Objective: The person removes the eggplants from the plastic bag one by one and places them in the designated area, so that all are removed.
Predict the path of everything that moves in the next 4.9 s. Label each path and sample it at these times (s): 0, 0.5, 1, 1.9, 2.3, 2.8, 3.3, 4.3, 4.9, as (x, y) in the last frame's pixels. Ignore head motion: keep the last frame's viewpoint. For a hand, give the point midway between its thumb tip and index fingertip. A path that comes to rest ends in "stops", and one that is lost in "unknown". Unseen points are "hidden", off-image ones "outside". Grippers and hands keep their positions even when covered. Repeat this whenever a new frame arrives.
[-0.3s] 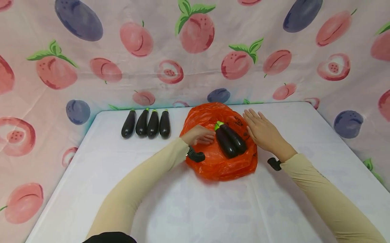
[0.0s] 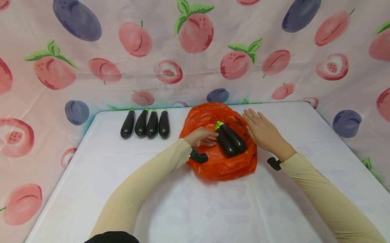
dark purple eggplant with green stem: (225, 141) (225, 141) (226, 141) (228, 142) (228, 142) (228, 140) (227, 138) (208, 129) (193, 128)
left hand: (219, 135) (219, 136) (218, 135) (223, 135) (225, 134) (226, 134) (225, 132) (205, 123) (190, 123)

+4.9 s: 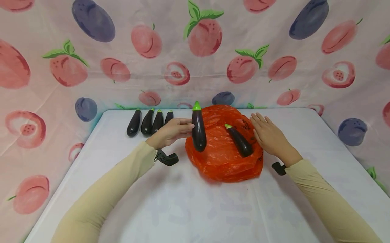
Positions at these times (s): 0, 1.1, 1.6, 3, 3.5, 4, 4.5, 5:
dark purple eggplant with green stem: (199, 129) (152, 137) (135, 144) hidden hidden (134, 151) stops
left hand: (195, 124) (149, 132) (132, 140) unknown

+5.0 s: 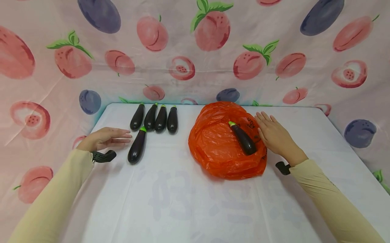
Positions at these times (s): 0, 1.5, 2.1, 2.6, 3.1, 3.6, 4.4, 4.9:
left hand: (129, 133) (174, 121) (196, 120) (209, 122) (222, 125) (230, 128) (240, 131) (237, 130)

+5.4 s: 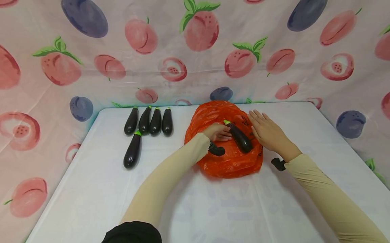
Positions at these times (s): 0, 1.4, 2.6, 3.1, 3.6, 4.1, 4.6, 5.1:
dark purple eggplant with green stem: (239, 137) (240, 136) (239, 132) (236, 127) (225, 120) (207, 124) (182, 131) (165, 140)
left hand: (231, 129) (235, 126) (234, 122) (231, 118) (220, 111) (204, 113) (179, 119) (162, 128)

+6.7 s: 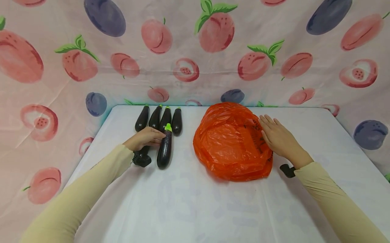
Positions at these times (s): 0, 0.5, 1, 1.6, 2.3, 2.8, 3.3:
left hand: (167, 137) (167, 138) (169, 139) (169, 140) (168, 140) (167, 138) (161, 125)

